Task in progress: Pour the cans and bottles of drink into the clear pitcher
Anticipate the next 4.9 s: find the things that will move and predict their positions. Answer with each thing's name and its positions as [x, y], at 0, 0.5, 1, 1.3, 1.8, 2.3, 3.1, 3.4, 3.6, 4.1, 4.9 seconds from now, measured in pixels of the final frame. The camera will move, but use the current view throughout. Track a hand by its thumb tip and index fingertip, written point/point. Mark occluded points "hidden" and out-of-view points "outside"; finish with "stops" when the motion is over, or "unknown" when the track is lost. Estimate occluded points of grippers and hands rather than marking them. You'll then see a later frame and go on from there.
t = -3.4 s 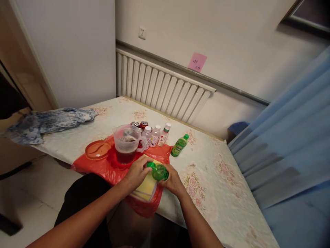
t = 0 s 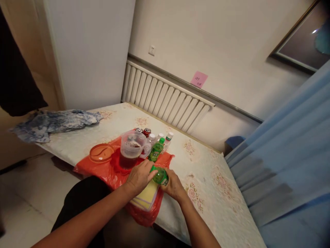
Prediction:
green plastic drink bottle: [161, 176] [155, 171] [153, 171] [155, 167] [160, 144] [159, 135] [155, 131] [157, 133] [157, 139] [153, 162] [159, 174]
green bottle cap: [153, 169] [142, 165] [138, 165] [131, 162] [132, 172] [130, 173] [131, 174] [131, 172] [131, 170] [135, 160] [148, 168]
left hand: [155, 169]/[154, 169] [145, 168]/[149, 160] [143, 167]/[143, 167] [138, 161]/[134, 167] [138, 172]/[135, 176] [137, 174]/[134, 178] [135, 175]/[136, 175] [134, 175]/[137, 171] [134, 173]/[137, 169] [136, 164]/[138, 158] [147, 170]/[150, 165]
right hand: [161, 182]/[158, 170] [158, 176]/[154, 167] [158, 177]/[153, 167] [160, 173]/[155, 164] [165, 148]/[162, 137] [158, 139]/[156, 132] [153, 133]/[149, 130] [156, 137]/[152, 130] [159, 143]/[155, 134] [157, 169]/[154, 156] [161, 182]/[158, 167]

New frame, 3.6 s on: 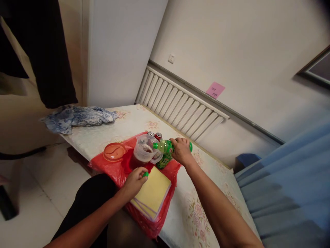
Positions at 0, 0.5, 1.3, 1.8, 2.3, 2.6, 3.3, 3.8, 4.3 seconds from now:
green plastic drink bottle: [172, 146] [166, 169] [173, 184] [176, 189] [180, 191] [181, 191] [184, 162] [178, 159] [178, 160]
green bottle cap: [146, 174] [151, 166] [164, 175] [170, 179] [177, 181] [177, 179] [191, 153] [184, 151] [184, 151]
left hand: [146, 178]/[148, 173] [150, 169]/[152, 162] [160, 176]/[163, 172] [165, 179]/[166, 177] [169, 182]/[176, 179] [173, 182]/[177, 173] [150, 187]/[152, 185] [150, 189]/[151, 186] [152, 187]/[152, 187]
right hand: [173, 151]/[169, 140] [168, 176]/[166, 162] [171, 191]/[169, 175] [174, 194]/[172, 184] [174, 198]/[174, 185] [174, 197]/[177, 183] [180, 166]/[182, 161] [173, 162]/[176, 158] [186, 186]/[184, 185]

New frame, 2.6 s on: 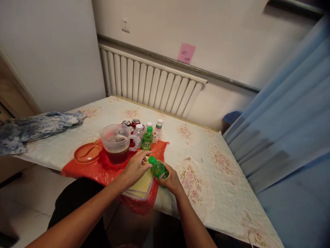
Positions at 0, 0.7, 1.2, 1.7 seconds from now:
green plastic drink bottle: [159, 169] [161, 141] [157, 140] [157, 141]
green bottle cap: [152, 160] [166, 130] [161, 131] [161, 130]
left hand: [150, 164]/[153, 155] [136, 175]/[138, 172] stops
right hand: [157, 177]/[158, 163] [159, 146]/[162, 140] [154, 144]/[158, 139] [168, 163]/[169, 161]

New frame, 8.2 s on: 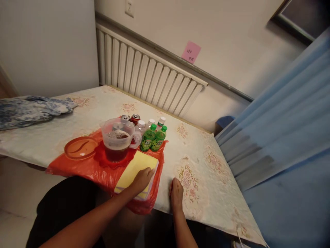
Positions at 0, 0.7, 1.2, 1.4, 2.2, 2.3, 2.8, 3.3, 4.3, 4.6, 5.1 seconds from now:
green plastic drink bottle: [159, 140] [159, 140] [159, 140] [159, 140] [160, 142] [161, 144] [152, 158] [150, 160] [150, 163] stops
green bottle cap: [164, 128] [164, 128] [164, 128] [164, 128] [167, 131] [167, 132] [159, 146] [155, 149] [153, 152] stops
left hand: [153, 169]/[151, 176] [148, 171]/[149, 170] [146, 167]/[148, 167] [146, 166]/[148, 166] [146, 166]/[147, 165] [146, 166]/[148, 163] [145, 170]/[146, 152] [144, 168]/[146, 157] [145, 173]/[148, 161] stops

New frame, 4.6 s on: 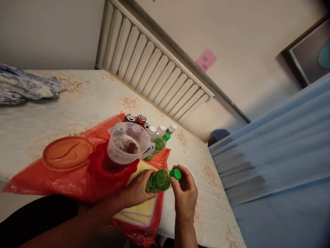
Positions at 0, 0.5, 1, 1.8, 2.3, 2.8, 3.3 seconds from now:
green plastic drink bottle: [160, 181] [161, 181] [161, 184] [155, 192] [156, 194] [153, 196] [153, 203]
green bottle cap: [176, 174] [177, 174] [186, 172] [159, 176] [147, 178] stops
clear plastic pitcher: [126, 146] [126, 146] [126, 146] [126, 146] [126, 146] [124, 143] [122, 140]
left hand: [152, 192]/[156, 176] [153, 193]/[157, 175] [150, 198]/[156, 177] [142, 209]/[153, 183] [141, 216]/[152, 184] [138, 224]/[151, 190] [133, 236]/[149, 198]
right hand: [172, 177]/[176, 167] [176, 177]/[178, 169] [186, 173]/[186, 168] [147, 170]/[148, 176] [161, 154]/[157, 155] unknown

